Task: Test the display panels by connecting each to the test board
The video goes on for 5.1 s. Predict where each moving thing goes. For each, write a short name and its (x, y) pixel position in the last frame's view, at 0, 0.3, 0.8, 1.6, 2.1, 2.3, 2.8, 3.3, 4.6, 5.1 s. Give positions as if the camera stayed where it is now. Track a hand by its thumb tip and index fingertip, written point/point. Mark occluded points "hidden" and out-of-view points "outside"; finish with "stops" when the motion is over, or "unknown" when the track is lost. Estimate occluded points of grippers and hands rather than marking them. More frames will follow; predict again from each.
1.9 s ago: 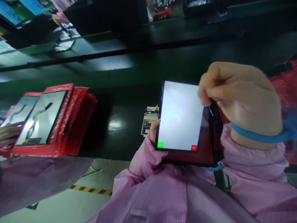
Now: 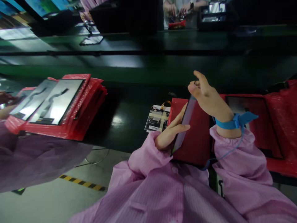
display panel with black flex cable: (184, 123) (192, 125) (193, 124) (201, 129) (191, 129) (190, 129) (188, 131) stops
left hand: (189, 127)/(190, 108) (189, 124)/(193, 112) (161, 133)/(165, 125) (170, 141)/(173, 132) (167, 138)/(170, 126) (170, 140)/(173, 128) (201, 163)/(210, 150) (201, 153)/(207, 154) (201, 148)/(204, 147) (198, 146)/(199, 148)
right hand: (187, 88)/(190, 74) (193, 94)/(195, 82) (194, 94)/(196, 81) (217, 100)/(222, 81) (206, 107)/(208, 95) (203, 110)/(205, 101) (180, 120)/(177, 114) (177, 120)/(173, 119) (190, 109)/(188, 107) (190, 110)/(189, 108)

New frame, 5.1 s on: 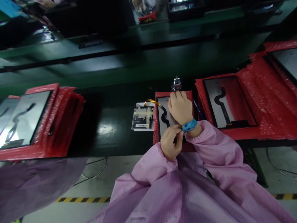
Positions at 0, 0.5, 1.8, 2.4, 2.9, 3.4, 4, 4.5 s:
display panel with black flex cable: (169, 120) (169, 120) (174, 118) (163, 115) (172, 117) (174, 120) stops
left hand: (181, 132)/(183, 133) (190, 138)/(190, 132) (155, 118)/(158, 116) unknown
right hand: (171, 100)/(171, 98) (174, 103)/(174, 102) (185, 122)/(187, 119) (167, 142)/(168, 125) (188, 137)/(187, 122) (171, 119)/(174, 114) (158, 112)/(156, 104) (152, 112)/(156, 116)

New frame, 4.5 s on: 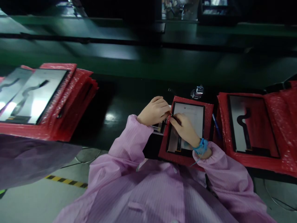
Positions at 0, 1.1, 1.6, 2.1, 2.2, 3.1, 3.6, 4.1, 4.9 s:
display panel with black flex cable: (187, 129) (187, 129) (187, 129) (187, 129) (187, 129) (180, 142) (86, 112) (101, 112) (119, 111)
red bubble wrap sleeve: (187, 133) (187, 133) (187, 133) (187, 133) (187, 133) (196, 176) (108, 123) (112, 120) (117, 116)
left hand: (168, 112)/(169, 114) (169, 111)/(167, 116) (163, 146)/(172, 146) (173, 151)/(175, 141) (173, 151)/(173, 140) (162, 155)/(160, 138) (81, 125)/(80, 119) unknown

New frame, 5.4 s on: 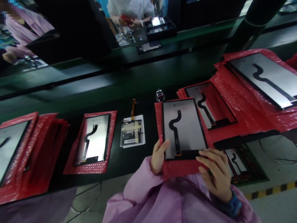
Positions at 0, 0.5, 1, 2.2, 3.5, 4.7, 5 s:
display panel with black flex cable: (183, 129) (167, 137) (167, 132) (165, 125) stops
red bubble wrap sleeve: (183, 139) (168, 145) (169, 138) (165, 130) stops
blue pen: hidden hidden hidden (223, 144) (249, 120) (180, 148) (178, 139)
left hand: (170, 140)/(169, 140) (153, 147)/(154, 142) (153, 142)/(150, 134) (153, 160)/(156, 164) (155, 148)/(156, 145) (165, 161)/(164, 149) (162, 153)/(162, 140)
right hand: (201, 165)/(198, 161) (163, 97)/(158, 86) (179, 107)/(178, 101) (198, 139)/(193, 139) (227, 112)/(231, 118) (164, 151)/(153, 147) (160, 142)/(155, 146)

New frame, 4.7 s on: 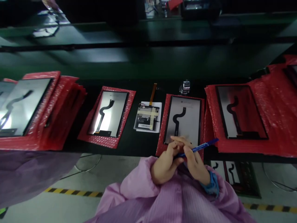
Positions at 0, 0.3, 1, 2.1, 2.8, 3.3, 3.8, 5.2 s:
blue pen: (197, 148) (197, 139) (203, 115) stops
orange test board ribbon cable: (153, 94) (153, 94) (153, 92) (159, 107) hidden hidden hidden (155, 107)
left hand: (181, 157)/(182, 146) (181, 149)/(182, 136) (150, 102)/(149, 89) (162, 108)/(164, 110) (164, 112)/(165, 116) (165, 112)/(165, 116) (167, 115)/(166, 116) (145, 125)/(139, 114)
right hand: (184, 148)/(173, 140) (182, 137)/(175, 140) (173, 126)/(180, 108) (168, 118)/(171, 124) (169, 116)/(170, 120) (169, 116)/(169, 119) (169, 117)/(169, 120) (195, 144)/(199, 133)

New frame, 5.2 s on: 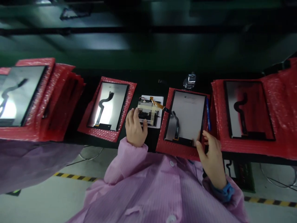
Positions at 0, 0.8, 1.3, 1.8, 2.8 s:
display panel with black flex cable: (185, 118) (183, 113) (153, 110) (149, 104) (168, 103)
left hand: (146, 120)/(140, 108) (165, 133)/(168, 127) (142, 108)/(149, 99) (132, 109)/(138, 106) (138, 112)/(159, 102)
right hand: (198, 142)/(202, 131) (202, 152)/(211, 125) (159, 132)/(166, 114) (167, 129)/(173, 113) (164, 153)/(168, 122)

